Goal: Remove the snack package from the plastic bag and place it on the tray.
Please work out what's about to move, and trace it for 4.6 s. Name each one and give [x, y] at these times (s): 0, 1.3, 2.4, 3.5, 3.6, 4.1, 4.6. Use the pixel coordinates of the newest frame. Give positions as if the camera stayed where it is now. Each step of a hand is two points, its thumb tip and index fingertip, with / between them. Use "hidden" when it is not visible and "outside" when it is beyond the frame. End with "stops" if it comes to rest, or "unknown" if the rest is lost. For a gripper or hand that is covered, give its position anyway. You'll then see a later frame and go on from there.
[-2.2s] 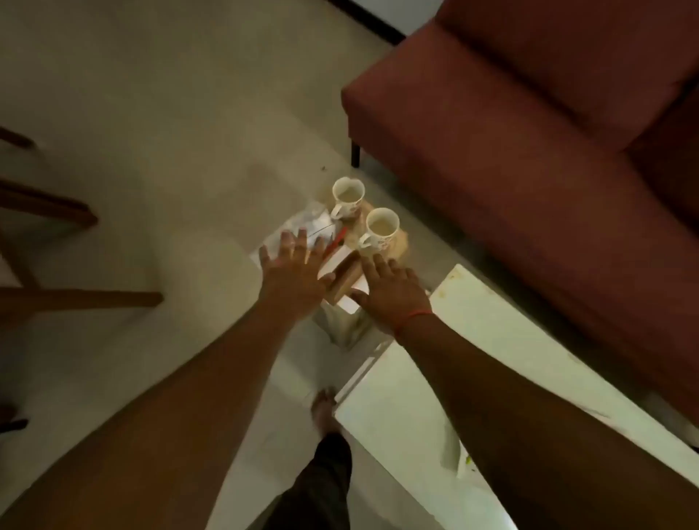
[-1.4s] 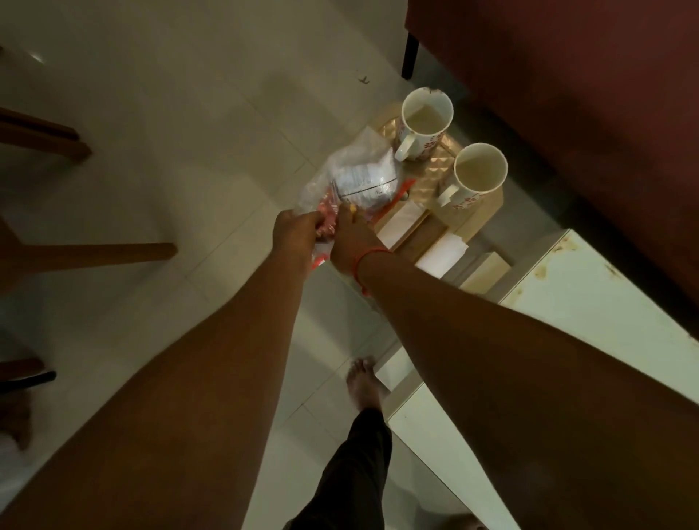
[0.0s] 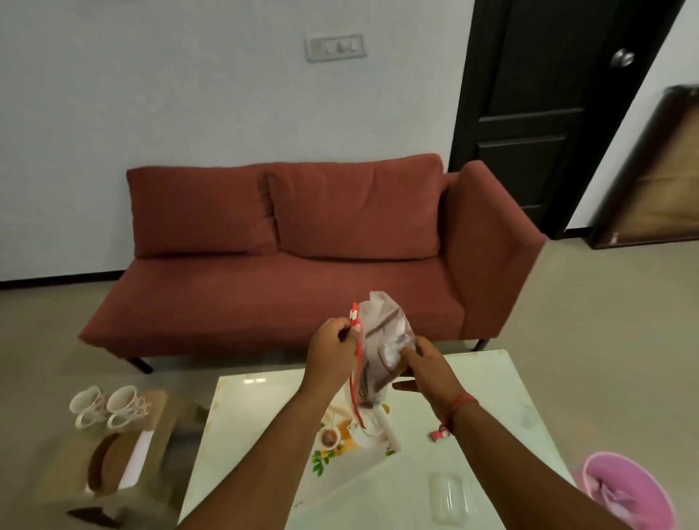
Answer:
clear plastic bag with red zipper: [379, 348] [285, 329] [276, 313] [257, 292] [255, 295] [290, 303] [286, 322]
dark salted peanuts packet: [388, 350] [295, 353] [287, 340] [248, 333] [238, 335] [293, 336] [271, 361]
red and yellow aloo bhujia packet: hidden [259, 364] [252, 336] [210, 318] [203, 319] [254, 309] hidden
left hand: [356, 326]/[359, 340] [251, 269]/[260, 267] [256, 243]/[259, 251] [211, 223]/[219, 226] [220, 223]/[229, 227] [231, 229]/[236, 232] [245, 234]/[246, 229]
right hand: [402, 350]/[394, 345] [254, 258]/[255, 259] [263, 243]/[265, 243] [321, 254]/[324, 257] [311, 251]/[313, 255] [287, 247]/[292, 260] [297, 269]/[306, 271]

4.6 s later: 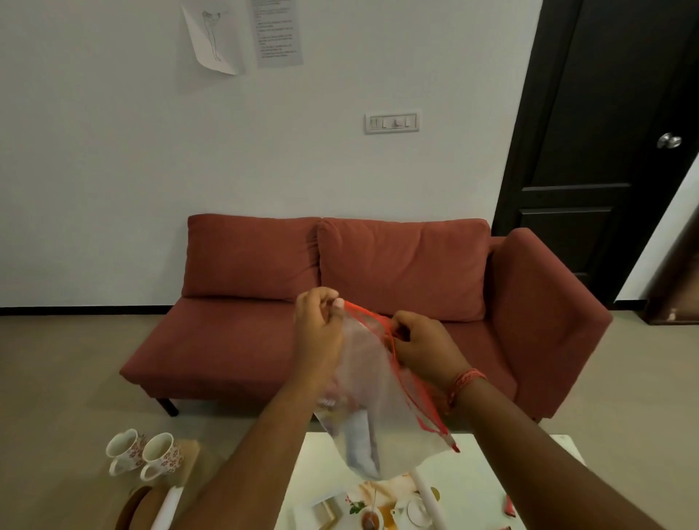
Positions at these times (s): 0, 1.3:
dark salted peanuts packet: [360, 441] [369, 460]
left hand: [339, 301]/[340, 297] [367, 355]/[366, 362]
right hand: [386, 340]/[395, 344] [400, 344]/[391, 338]

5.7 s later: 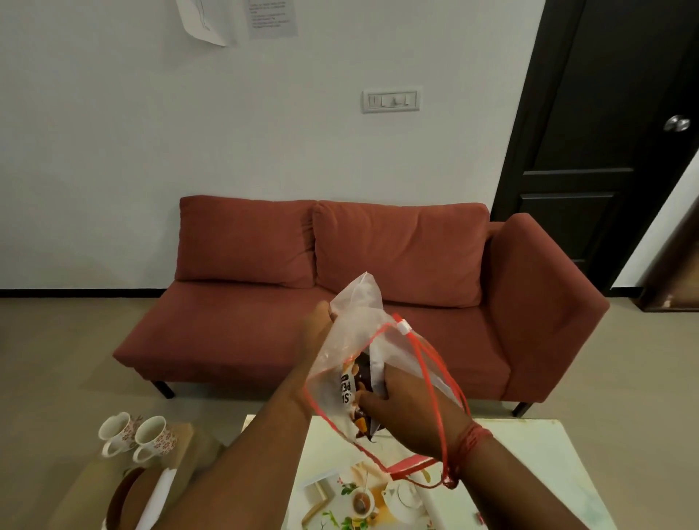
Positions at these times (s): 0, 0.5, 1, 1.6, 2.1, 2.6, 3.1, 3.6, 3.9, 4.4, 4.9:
clear plastic bag with red zipper: [369, 355] [375, 349] [371, 348] [385, 358] [353, 333] [365, 350] [408, 404] [378, 392] [386, 408] [385, 435] [349, 407]
dark salted peanuts packet: [358, 391] [367, 382] [367, 383] [365, 357] [369, 385] [403, 336] [402, 319] [380, 376] [383, 352] [423, 316] [438, 372]
red and yellow aloo bhujia packet: hidden hidden hidden hidden hidden hidden hidden hidden hidden [386, 320] [410, 388]
right hand: [356, 390]/[363, 405] [367, 384]/[381, 394] [374, 382]/[369, 379] [368, 371]/[367, 368] [380, 396]/[378, 396] [413, 345]/[412, 348] [409, 337]/[404, 338] [386, 378]/[390, 381] [400, 367]/[400, 369] [426, 336]/[416, 322] [436, 386]/[431, 384]

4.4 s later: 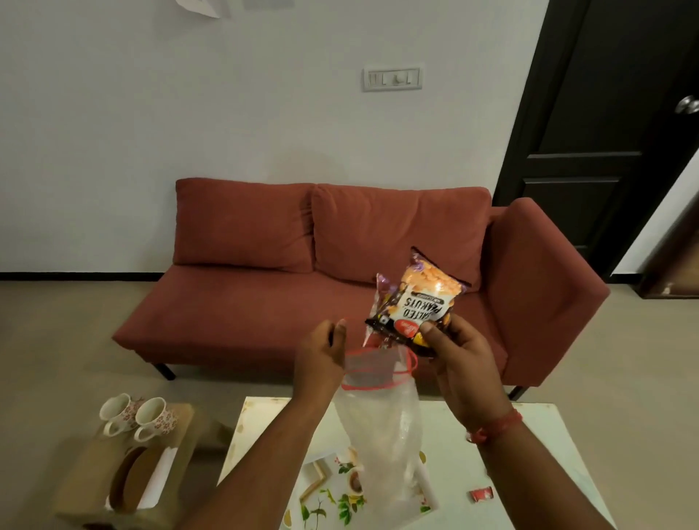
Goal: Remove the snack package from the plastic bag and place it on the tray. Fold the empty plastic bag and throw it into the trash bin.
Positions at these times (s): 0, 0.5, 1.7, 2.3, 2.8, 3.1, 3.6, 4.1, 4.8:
clear plastic bag with red zipper: [380, 421] [345, 393] [311, 493] [321, 438] [414, 387] [475, 393] [490, 402] [478, 389] [367, 364]
dark salted peanuts packet: [421, 303] [437, 360] hidden hidden [373, 474] stops
red and yellow aloo bhujia packet: [382, 306] [408, 375] [386, 509] stops
left hand: [343, 319]/[337, 348] [325, 367]/[328, 385] [296, 449]/[305, 451] [280, 365]/[284, 372] [318, 316]/[299, 287] [423, 371]/[421, 356] [425, 348]/[434, 363] [434, 365]/[431, 336] [315, 301]/[310, 317]
right hand: [423, 323]/[413, 309] [432, 372]/[428, 371] [348, 463]/[339, 423] [396, 396]/[394, 397] [473, 326]/[466, 318] [553, 284]/[547, 275] [521, 387]/[513, 363] [509, 376]/[518, 320] [423, 323]/[439, 343]

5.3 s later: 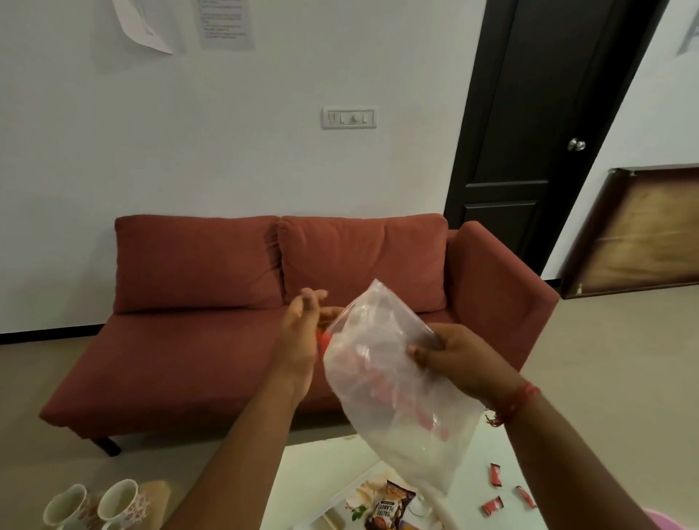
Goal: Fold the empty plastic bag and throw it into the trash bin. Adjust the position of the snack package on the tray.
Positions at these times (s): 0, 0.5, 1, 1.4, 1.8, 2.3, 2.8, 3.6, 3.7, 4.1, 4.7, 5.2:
clear plastic bag with red zipper: [395, 385] [412, 379] [469, 368] [527, 375] [507, 374] [543, 415] [685, 469] outside outside outside outside hidden
left hand: [312, 289]/[329, 293] [401, 359]/[403, 357] [449, 349]/[454, 346] [497, 339]/[510, 348] [508, 355]/[525, 358] [549, 399]/[568, 396] outside outside outside [658, 513]/[641, 502] [442, 490]/[428, 474] [387, 522]/[385, 510]
right hand: [405, 346]/[404, 354] [432, 352]/[421, 350] [511, 352]/[495, 341] [601, 346]/[565, 313] [562, 398]/[536, 391] [558, 452]/[556, 395] outside outside outside outside/[665, 520] [460, 505]/[458, 484] [408, 504]/[400, 483]

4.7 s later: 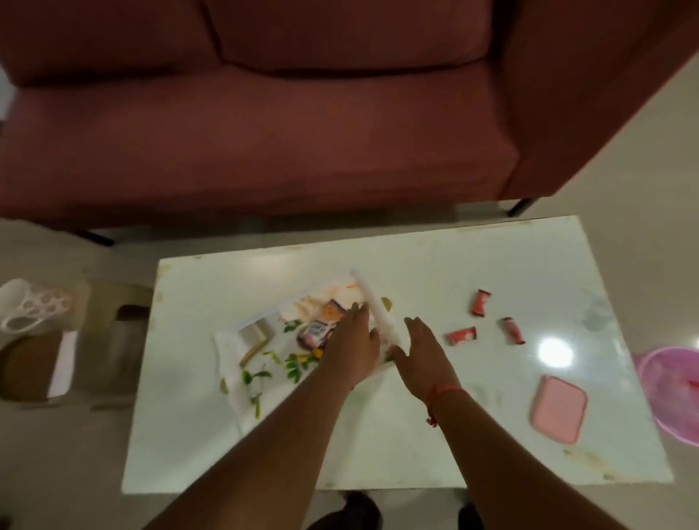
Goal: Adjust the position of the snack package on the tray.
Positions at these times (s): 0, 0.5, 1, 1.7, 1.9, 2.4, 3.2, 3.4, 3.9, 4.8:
dark salted peanuts packet: [321, 327] [324, 326] [330, 317] [351, 287] stops
red and yellow aloo bhujia packet: [338, 362] [338, 362] [338, 362] [338, 362] [338, 362] [336, 358] [359, 363] [361, 363] [361, 350] [366, 335]
left hand: [375, 326]/[365, 303] [307, 345]/[312, 332] [313, 309]/[329, 285] [335, 315]/[337, 295] [313, 331]/[315, 319] [327, 349]/[330, 352] [333, 354]/[339, 355] [336, 354]/[343, 359] [329, 339]/[333, 345] [336, 346]/[337, 345]
right hand: [394, 346]/[406, 319] [338, 330]/[337, 306] [335, 310]/[343, 281] [368, 277]/[381, 273] [363, 311]/[371, 307] [338, 368]/[349, 330] [367, 347]/[357, 339] [370, 344]/[360, 333] [377, 325]/[372, 332] [393, 318]/[386, 306]

